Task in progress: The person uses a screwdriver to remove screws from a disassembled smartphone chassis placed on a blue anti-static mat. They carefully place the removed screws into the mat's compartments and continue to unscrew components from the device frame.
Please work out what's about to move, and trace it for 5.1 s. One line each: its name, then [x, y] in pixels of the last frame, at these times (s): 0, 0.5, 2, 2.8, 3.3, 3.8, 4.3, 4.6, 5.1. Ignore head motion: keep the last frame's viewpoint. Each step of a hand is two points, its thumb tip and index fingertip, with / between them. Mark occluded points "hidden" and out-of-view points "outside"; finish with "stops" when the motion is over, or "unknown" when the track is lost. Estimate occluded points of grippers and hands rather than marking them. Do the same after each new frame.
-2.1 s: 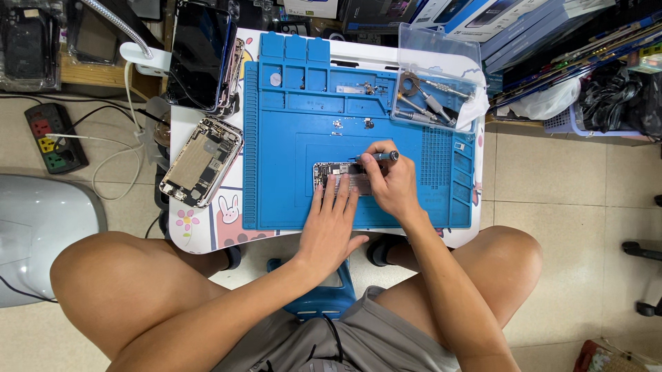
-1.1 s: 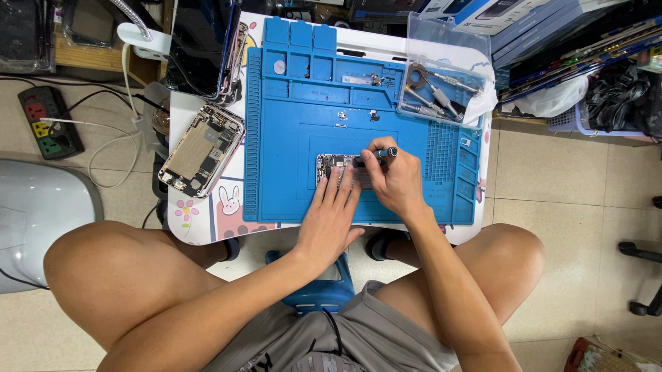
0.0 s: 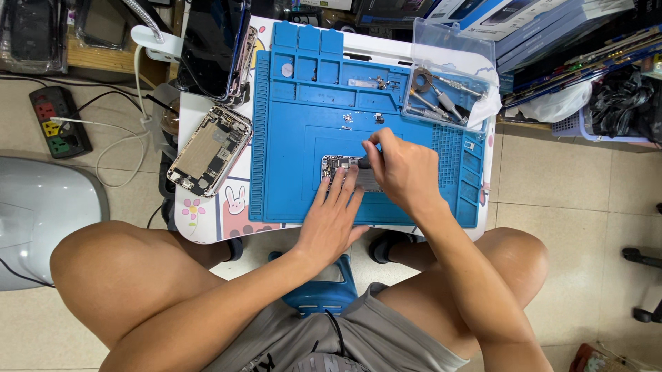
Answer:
right hand: [371, 143]/[374, 144] [374, 143]/[372, 140] [368, 148]/[363, 144] [366, 154]/[369, 148] [370, 152]/[367, 145] [371, 150]/[372, 145] [369, 158]/[372, 145] [369, 160]/[373, 146] [373, 161]/[373, 148]

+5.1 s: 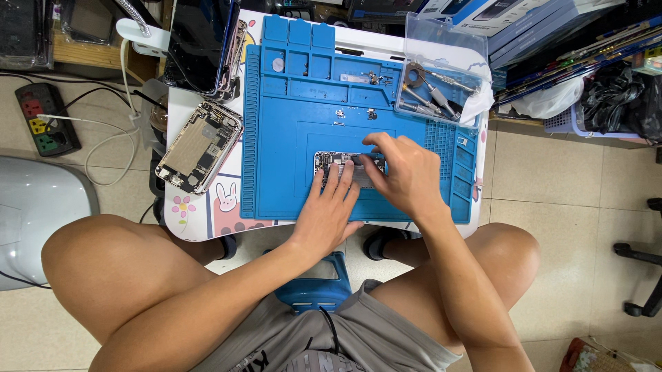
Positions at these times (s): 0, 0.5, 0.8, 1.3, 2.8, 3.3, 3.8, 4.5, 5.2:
blue precision screwdriver: [371, 157] [372, 156] [374, 155] [375, 157] [377, 158] [392, 152] [426, 158] [417, 165] [415, 165]
left hand: [363, 225]/[355, 184] [365, 225]/[355, 184] [361, 212]/[354, 185] [344, 198]/[352, 186] [345, 195]/[354, 186] [345, 194]/[351, 187] stops
right hand: [366, 157]/[365, 144] [367, 159]/[368, 143] [373, 157]/[375, 143] [372, 157]/[376, 146] [371, 157]/[371, 147] [385, 148]/[385, 148] [425, 155]/[418, 149] [410, 160]/[409, 160] [410, 161]/[403, 153]

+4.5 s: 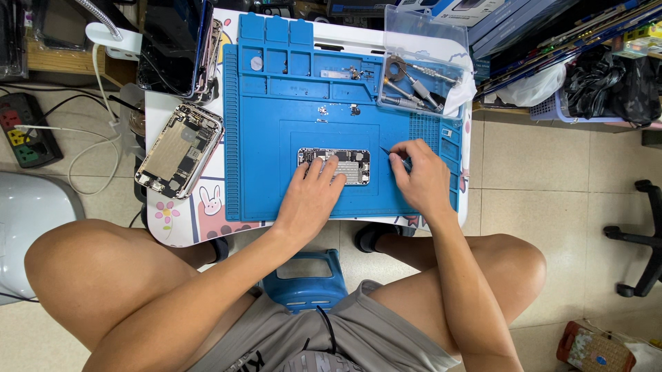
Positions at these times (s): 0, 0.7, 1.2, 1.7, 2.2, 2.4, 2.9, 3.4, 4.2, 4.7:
blue precision screwdriver: [401, 159] [400, 159] [398, 159] [399, 158] [398, 158] [398, 158] [403, 157] [390, 146] [395, 140] [366, 148]
right hand: [393, 154]/[393, 154] [394, 155]/[387, 147] [394, 156]/[383, 148] [396, 156]/[383, 148] [394, 157]/[383, 148] [393, 157]/[384, 147] [403, 152]/[398, 152] [374, 147]/[377, 138] [384, 138]/[385, 133] [353, 144]/[359, 149]

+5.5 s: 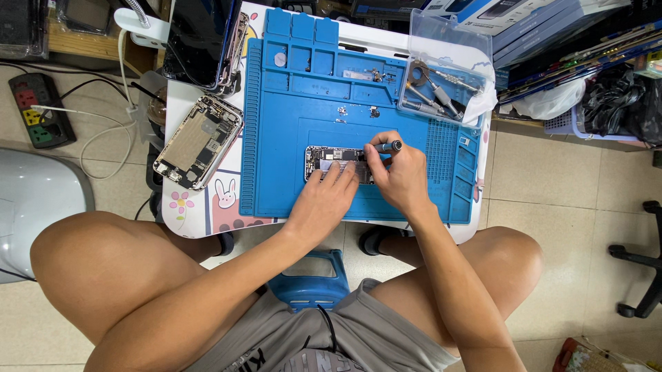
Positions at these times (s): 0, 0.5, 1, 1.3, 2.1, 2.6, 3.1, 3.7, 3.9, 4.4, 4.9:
right hand: [368, 146]/[374, 149] [361, 147]/[370, 146] [365, 132]/[371, 134] [370, 134]/[365, 121] [372, 135]/[366, 128] [367, 141]/[361, 131] [372, 137]/[369, 132] [369, 141]/[370, 131] [368, 144]/[367, 131] stops

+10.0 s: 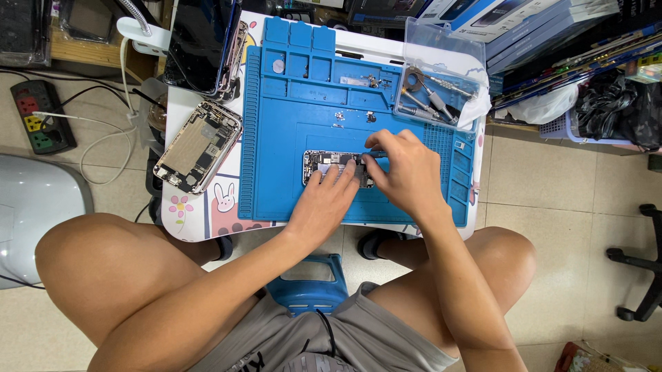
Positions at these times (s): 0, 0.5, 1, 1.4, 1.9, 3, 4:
blue precision screwdriver: [376, 155] [379, 155] [391, 158] [406, 169] [424, 176] [417, 177] [413, 175]
right hand: [368, 157]/[369, 147] [370, 161]/[371, 154] [379, 157]/[382, 155] [398, 170]/[399, 159] [411, 168]/[406, 169] [405, 174]/[403, 170] [404, 174]/[395, 166]

